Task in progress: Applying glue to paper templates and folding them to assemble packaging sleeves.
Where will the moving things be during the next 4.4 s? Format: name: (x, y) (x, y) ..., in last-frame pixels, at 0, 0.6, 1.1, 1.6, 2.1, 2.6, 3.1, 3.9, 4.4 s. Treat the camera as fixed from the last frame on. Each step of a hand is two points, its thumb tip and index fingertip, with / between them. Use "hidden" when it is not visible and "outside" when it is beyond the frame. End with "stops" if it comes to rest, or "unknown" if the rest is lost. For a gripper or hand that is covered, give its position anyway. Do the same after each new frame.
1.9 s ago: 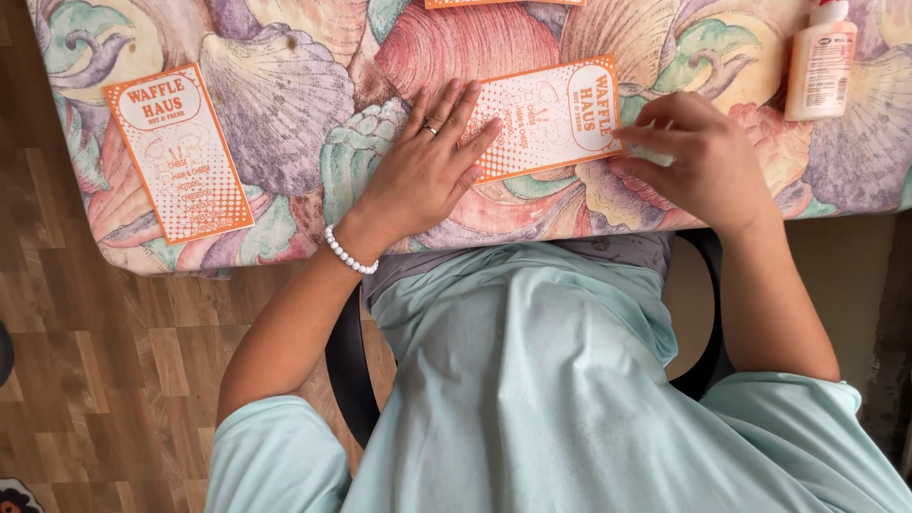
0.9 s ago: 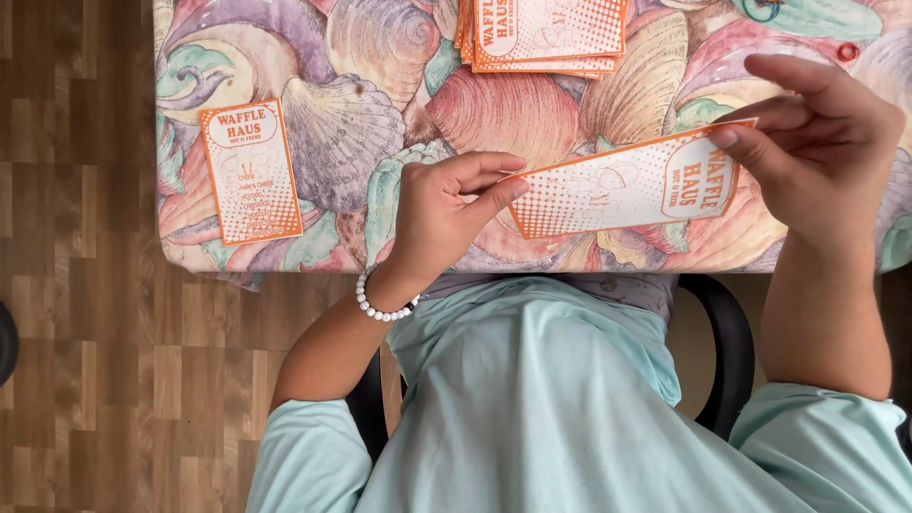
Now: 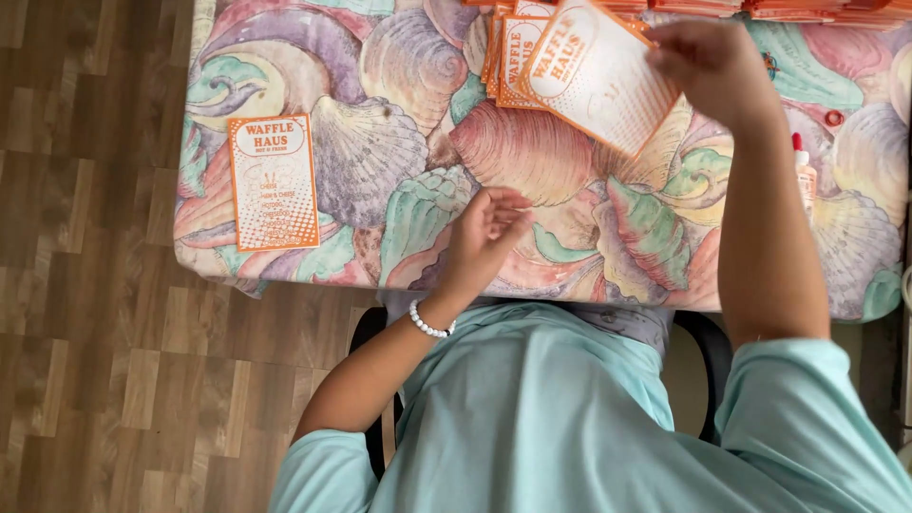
orange and white Waffle Haus paper sleeve: (601, 76) (576, 56) (584, 56) (584, 56) (584, 56) (584, 56) (584, 56) (584, 56) hidden
orange and white Waffle Haus paper template: (274, 182) (274, 182) (274, 177) (490, 191) (595, 205) (665, 214) (661, 208) (658, 197) (658, 196)
glue bottle with red tip: (805, 185) (805, 185) (805, 185) (805, 185) (805, 185) (806, 187) (807, 188) (699, 232) (675, 252)
left hand: (530, 218)/(522, 206) (313, 286)/(291, 236) (279, 243)/(277, 239) (435, 253)/(436, 245) (503, 221)/(507, 230) (572, 266)/(605, 251) (586, 267)/(592, 246) (580, 260)/(588, 248) (584, 263)/(576, 257)
right hand: (648, 57)/(643, 47) (622, 67)/(628, 43) (633, 115)/(636, 93) (595, 212)/(602, 157) (661, 234)/(675, 177) (712, 153)/(731, 95) (763, 195)/(823, 192) (706, 231)/(717, 212) (669, 256)/(698, 236)

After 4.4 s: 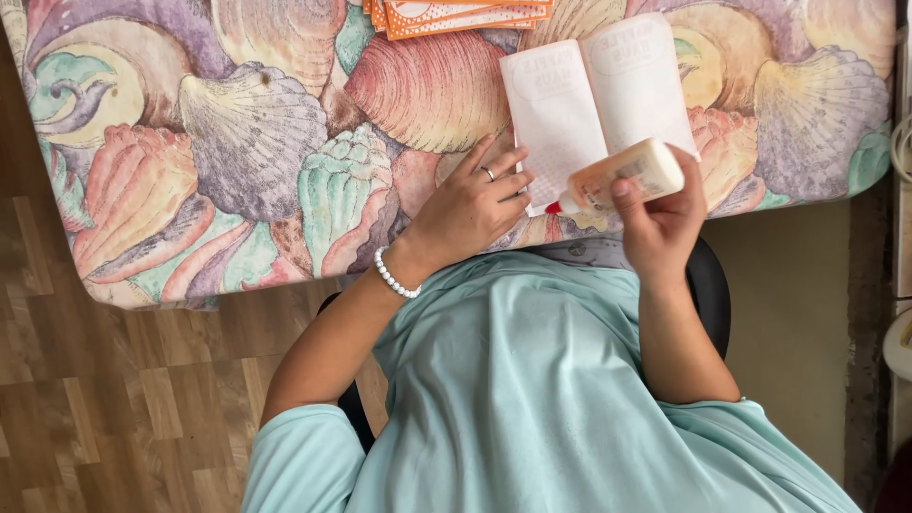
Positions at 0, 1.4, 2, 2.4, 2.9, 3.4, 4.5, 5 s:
glue bottle with red tip: (621, 178) (634, 183) (686, 173) (723, 164) (765, 154) (799, 148) (630, 168) (593, 172)
left hand: (530, 208)/(521, 202) (527, 212)/(528, 202) (523, 210)/(529, 200) (524, 208)/(529, 200) (522, 210)/(529, 200) (525, 209)/(529, 201) (532, 213)/(506, 144) (538, 217)/(476, 131)
right hand: (620, 181)/(650, 150) (632, 187)/(666, 163) (687, 171)/(718, 161) (725, 164)/(754, 158) (773, 150)/(810, 146) (808, 143)/(844, 136) (634, 169)/(661, 142) (581, 173)/(606, 144)

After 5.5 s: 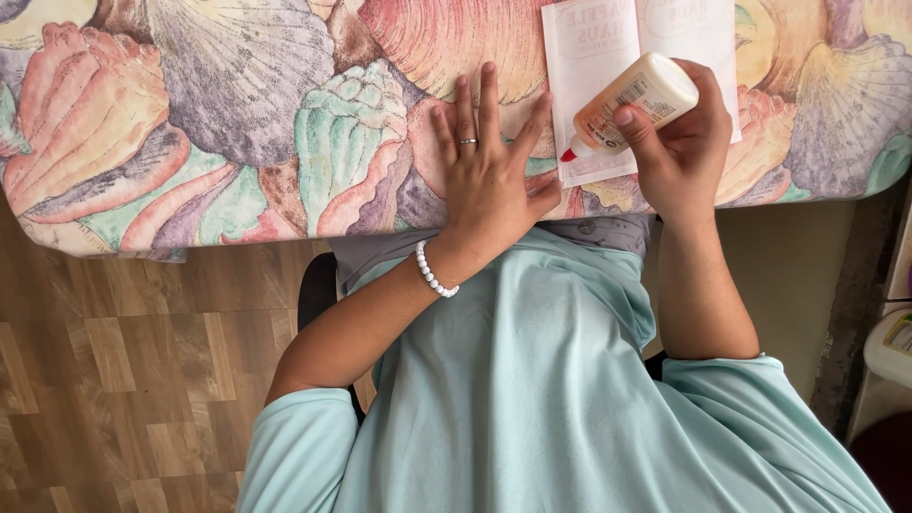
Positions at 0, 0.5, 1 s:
glue bottle with red tip: (631, 105) (629, 66) (618, 23)
right hand: (620, 106)/(655, 74) (616, 65)/(653, 32) (608, 14)/outside

